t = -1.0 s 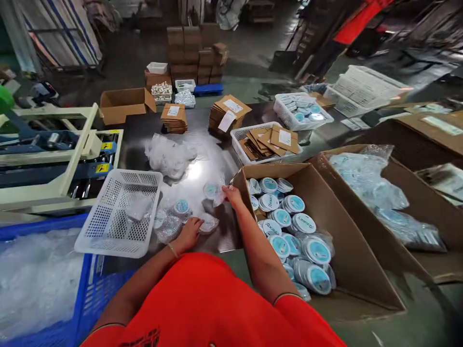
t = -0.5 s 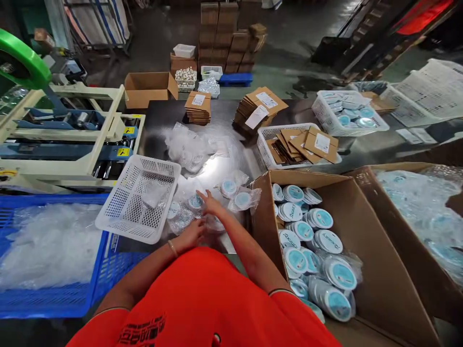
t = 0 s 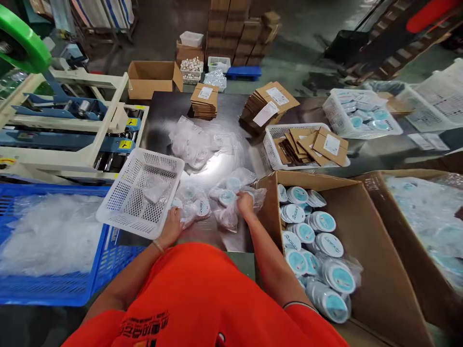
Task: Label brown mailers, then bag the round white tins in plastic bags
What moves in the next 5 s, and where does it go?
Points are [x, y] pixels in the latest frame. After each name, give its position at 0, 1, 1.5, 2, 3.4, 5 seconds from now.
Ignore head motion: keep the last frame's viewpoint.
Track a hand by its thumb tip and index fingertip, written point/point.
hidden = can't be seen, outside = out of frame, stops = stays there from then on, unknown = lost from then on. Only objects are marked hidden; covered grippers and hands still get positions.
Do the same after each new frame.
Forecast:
clear plastic bag: [156, 188] [156, 188] [156, 188] [152, 195] [233, 212] [230, 234]
left hand: [182, 222]/[185, 212] [185, 228]/[185, 225] [157, 185]/[155, 181] [149, 189]/[144, 193] unknown
right hand: [238, 198]/[234, 192] [212, 216]/[208, 202] [217, 213]/[213, 201] [203, 213]/[200, 209] [241, 210]/[245, 213] unknown

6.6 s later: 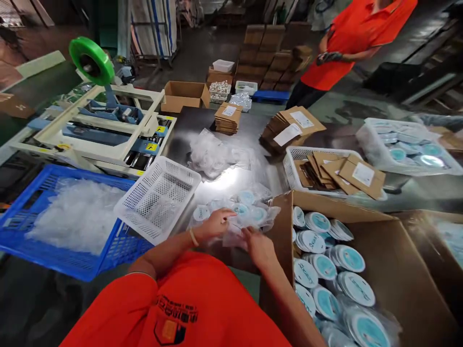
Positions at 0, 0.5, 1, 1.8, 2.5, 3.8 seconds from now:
clear plastic bag: [237, 229] [230, 223] [235, 224] hidden hidden hidden
clear plastic bag: [165, 214] [173, 207] [181, 199] [238, 232] [234, 252] [225, 222]
round white tin: hidden hidden hidden [329, 264] [243, 244] [226, 220]
right hand: [245, 237]/[241, 231] [238, 233]/[236, 221] [235, 227]/[234, 221] [330, 268]/[329, 254] [248, 249]/[247, 241] [227, 237]/[240, 218]

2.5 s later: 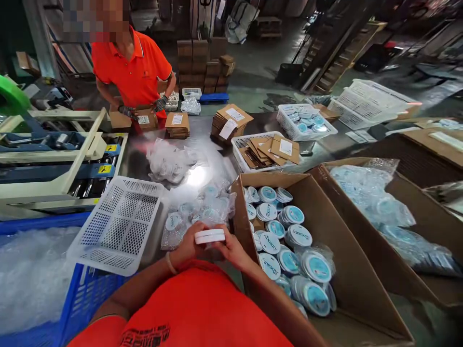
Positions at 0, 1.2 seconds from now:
clear plastic bag: [206, 247] [196, 220]
round white tin: [210, 236] [197, 219]
left hand: [202, 240]/[208, 234] [193, 231]/[185, 209]
right hand: [212, 240]/[212, 233] [202, 235]/[209, 213]

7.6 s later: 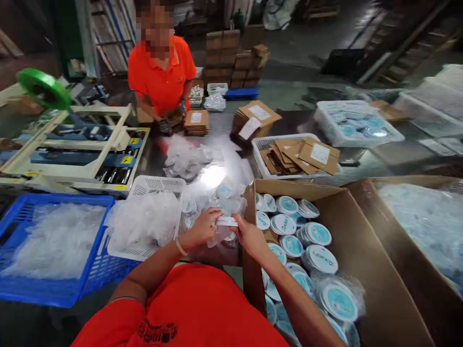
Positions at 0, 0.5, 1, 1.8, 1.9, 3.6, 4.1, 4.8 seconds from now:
clear plastic bag: hidden [163, 202] [158, 220] [212, 230] [212, 230] [200, 244] [207, 239] [208, 233]
round white tin: hidden hidden hidden hidden hidden [261, 219] [229, 216] [220, 212]
left hand: [213, 227]/[225, 216] [167, 201]/[167, 193] [156, 208]/[148, 210] unknown
right hand: [228, 227]/[226, 218] [233, 224]/[231, 227] [199, 220]/[199, 224] [208, 223]/[212, 222] [208, 222]/[211, 221] [260, 219]/[270, 218] [226, 227]/[228, 218] [228, 224]/[229, 197]

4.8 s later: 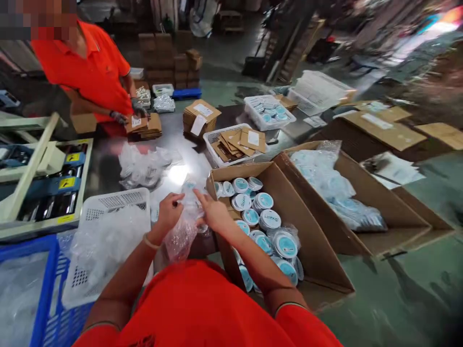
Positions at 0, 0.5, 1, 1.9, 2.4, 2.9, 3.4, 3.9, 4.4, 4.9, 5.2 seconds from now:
round white tin: [188, 210] [186, 234] hidden hidden hidden hidden hidden hidden hidden hidden hidden
clear plastic bag: hidden hidden [176, 216] [193, 221] [194, 227] [191, 228] [188, 229] [182, 225] [178, 232] [175, 231] hidden
round white tin: hidden hidden hidden hidden [230, 192] [192, 212] [190, 210] [180, 216] [177, 231] hidden hidden
clear plastic bag: hidden hidden hidden hidden hidden hidden hidden hidden hidden [113, 231] [160, 230]
left hand: [179, 204]/[186, 197] [178, 223]/[186, 219] [163, 191]/[167, 196] [189, 212]/[185, 213] [192, 224]/[196, 224] unknown
right hand: [198, 218]/[193, 193] [194, 223]/[192, 225] [188, 200]/[183, 198] [198, 200]/[203, 210] [226, 193]/[227, 189] [196, 221]/[196, 208] [194, 216]/[194, 208] [190, 227]/[180, 218] [174, 228]/[162, 221] [172, 224]/[161, 220] [169, 217]/[164, 201]

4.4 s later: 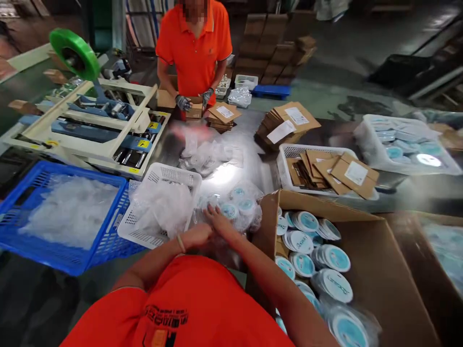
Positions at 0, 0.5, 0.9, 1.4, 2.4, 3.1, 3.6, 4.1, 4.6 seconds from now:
clear plastic bag: hidden [166, 198] [207, 221] [233, 231] hidden [230, 238] [233, 223] [234, 217] hidden
round white tin: hidden hidden hidden hidden hidden [232, 233] [233, 223] [234, 217] hidden
clear plastic bag: hidden hidden hidden hidden hidden hidden hidden [174, 201] [186, 210]
right hand: [212, 223]/[203, 210] [213, 219]/[203, 210] [228, 217]/[222, 197] [249, 225]/[249, 229] unknown

